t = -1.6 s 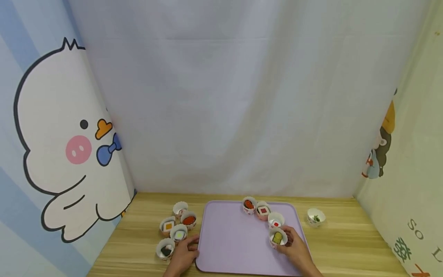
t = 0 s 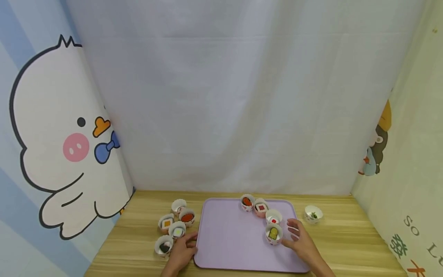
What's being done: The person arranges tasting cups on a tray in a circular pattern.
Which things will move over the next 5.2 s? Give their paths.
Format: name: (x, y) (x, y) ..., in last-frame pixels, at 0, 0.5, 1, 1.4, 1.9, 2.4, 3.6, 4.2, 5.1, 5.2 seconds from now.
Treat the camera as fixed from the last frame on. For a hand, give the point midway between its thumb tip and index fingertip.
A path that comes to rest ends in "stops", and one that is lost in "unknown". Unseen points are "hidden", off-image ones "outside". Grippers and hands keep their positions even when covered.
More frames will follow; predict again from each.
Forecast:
white cup with green herbs: (313, 214) (313, 214) (313, 214) (313, 214) (313, 215) (313, 215) (318, 215) (310, 224) (287, 241) (285, 243)
right hand: (277, 225) (295, 209) (311, 202) (312, 205) (308, 208) (307, 210) (311, 209) (302, 216) (281, 235) (279, 236)

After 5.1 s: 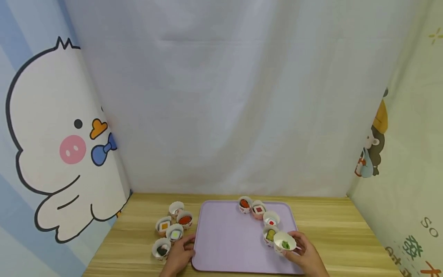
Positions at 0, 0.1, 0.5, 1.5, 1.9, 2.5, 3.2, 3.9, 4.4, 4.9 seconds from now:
white cup with green herbs: (284, 243) (283, 245) (275, 250) (265, 252) stops
right hand: (279, 237) (277, 238) (270, 243) (261, 246) (262, 246) (268, 244) (290, 230) (297, 235) stops

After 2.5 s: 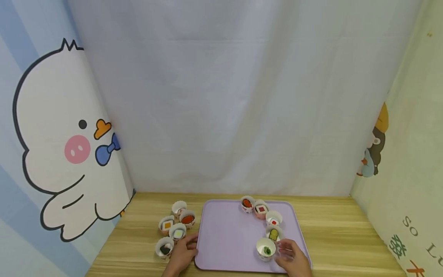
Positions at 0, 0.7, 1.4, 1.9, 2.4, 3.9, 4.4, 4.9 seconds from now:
left hand: (197, 236) (197, 237) (197, 237) (197, 237) (197, 236) (178, 229) (159, 232) (165, 236)
right hand: (271, 243) (293, 229) (299, 234) (297, 233) stops

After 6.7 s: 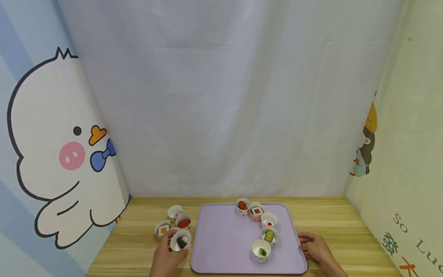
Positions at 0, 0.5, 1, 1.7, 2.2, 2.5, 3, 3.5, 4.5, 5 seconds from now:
cup with dark green food: (181, 241) (207, 240) (225, 246) (240, 254) stops
left hand: (183, 234) (208, 234) (225, 239) (238, 247) (239, 246) (239, 245) (224, 236) (200, 228) (160, 224) (160, 223)

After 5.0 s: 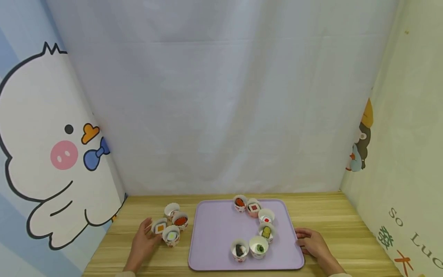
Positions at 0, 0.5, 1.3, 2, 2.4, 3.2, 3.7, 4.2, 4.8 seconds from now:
cup with orange-centered sushi: (159, 227) (160, 227) (159, 227) (153, 224) (161, 219) (194, 223) (210, 234) (217, 242) (221, 242)
left hand: (157, 221) (158, 222) (163, 219) (158, 214) (166, 211) (196, 216) (211, 227) (218, 235) (222, 235)

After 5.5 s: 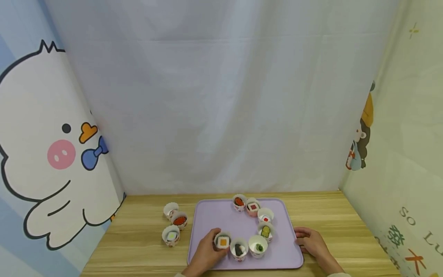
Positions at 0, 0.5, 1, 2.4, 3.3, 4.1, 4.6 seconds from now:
cup with pale green sushi: (171, 235) (171, 235) (171, 235) (171, 235) (171, 235) (170, 235) (183, 230)
left hand: (222, 234) (214, 229) (200, 219) (168, 223) (173, 228) (174, 227) (186, 222)

